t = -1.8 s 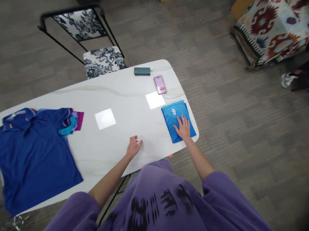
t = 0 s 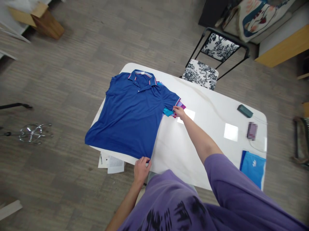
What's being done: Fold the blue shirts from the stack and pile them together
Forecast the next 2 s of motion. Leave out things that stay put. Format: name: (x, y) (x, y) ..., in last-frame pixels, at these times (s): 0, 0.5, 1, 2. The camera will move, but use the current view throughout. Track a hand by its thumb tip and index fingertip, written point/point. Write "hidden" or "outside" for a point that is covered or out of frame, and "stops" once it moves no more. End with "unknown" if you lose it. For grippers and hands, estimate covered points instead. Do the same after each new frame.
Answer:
dark blue polo shirt: (131, 116) (140, 120) (185, 143) (200, 144)
left hand: (150, 162)/(151, 162) (168, 172)/(169, 173) (228, 199)/(228, 199) (201, 119)/(197, 108)
right hand: (172, 107)/(172, 107) (189, 114)/(188, 112) (236, 140)/(233, 137) (229, 128)/(239, 124)

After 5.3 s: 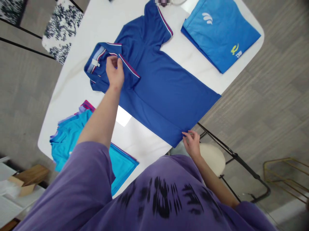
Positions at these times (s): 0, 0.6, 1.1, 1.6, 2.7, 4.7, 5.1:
dark blue polo shirt: (159, 83) (138, 93) (134, 95) (122, 98) (146, 94) (147, 100) (147, 98)
right hand: (185, 138)/(183, 134) (118, 80)/(119, 77) (105, 56)/(109, 55) (76, 86)/(81, 81) (170, 140)/(166, 139) (194, 131)/(189, 131) (192, 127)/(189, 127)

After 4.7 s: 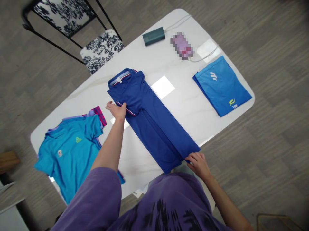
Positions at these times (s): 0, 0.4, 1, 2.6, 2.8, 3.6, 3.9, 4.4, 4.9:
dark blue polo shirt: (154, 123) (153, 122) (151, 119) (153, 210) (129, 207) (141, 115) (139, 118) (140, 168) outside
left hand: (125, 102)/(117, 100) (141, 72)/(136, 73) (137, 76)/(131, 72) outside outside/(111, 223) (120, 105)/(115, 108) (115, 105)/(114, 107) (92, 217)/(98, 181) outside/(279, 163)
right hand: (188, 163)/(184, 162) (188, 158)/(184, 157) (187, 160)/(184, 160) outside outside/(204, 213) (141, 93)/(145, 90) (139, 96)/(142, 92) (183, 168)/(187, 141) unknown

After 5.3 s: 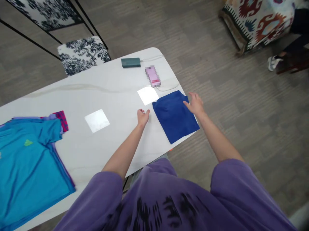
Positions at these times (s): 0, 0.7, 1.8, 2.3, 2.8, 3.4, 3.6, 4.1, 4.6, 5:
turquoise T-shirt with green logo: (28, 172) (28, 172) (25, 169) (22, 169) (10, 177) (75, 148) (98, 135) (113, 128) stops
left hand: (150, 111)/(144, 110) (62, 208)/(60, 208) (32, 214)/(38, 211) (31, 212)/(38, 206) (26, 220)/(31, 218) (106, 177)/(105, 177) (130, 164)/(129, 164) (107, 153)/(103, 147) (103, 161)/(94, 154) (101, 170)/(97, 168)
right hand: (183, 102)/(188, 93) (143, 125)/(146, 116) unknown

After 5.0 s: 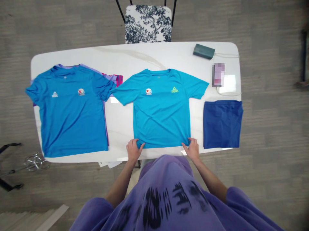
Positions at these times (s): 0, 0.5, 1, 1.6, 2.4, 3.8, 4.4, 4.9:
turquoise T-shirt with green logo: (162, 109) (162, 112) (161, 117) (156, 118) (157, 116) (169, 114) (166, 114) (164, 111)
left hand: (143, 143)/(139, 140) (137, 148)/(136, 148) (135, 152)/(132, 151) (122, 118)/(120, 114) (109, 96)/(105, 96) (152, 119)/(152, 109) (148, 116)/(149, 107) (148, 116)/(148, 105)
right hand: (183, 144)/(186, 139) (188, 148)/(192, 148) (189, 155)/(193, 152) (149, 150)/(150, 150) (133, 157)/(132, 156) (165, 123)/(165, 121) (170, 83)/(170, 82) (145, 74)/(149, 74)

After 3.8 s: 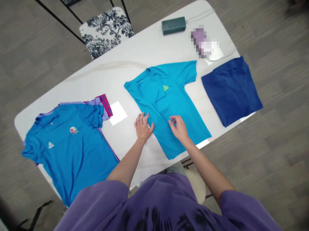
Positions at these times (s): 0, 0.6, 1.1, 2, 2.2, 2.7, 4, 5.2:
turquoise T-shirt with green logo: (169, 109) (166, 110) (163, 108) (163, 108) (165, 110) (173, 112) (163, 114) (166, 113)
left hand: (153, 123)/(149, 114) (148, 122)/(144, 113) (148, 122)/(142, 111) (149, 124)/(143, 113) (151, 126)/(144, 115) (163, 108)/(160, 103) (139, 83)/(132, 83) (153, 106)/(147, 104)
right hand: (170, 121)/(169, 119) (153, 77)/(153, 75) (122, 80)/(127, 79) (161, 138)/(160, 136) (170, 160)/(168, 155) (206, 138)/(207, 134) (193, 153)/(189, 153) (194, 142)/(195, 143)

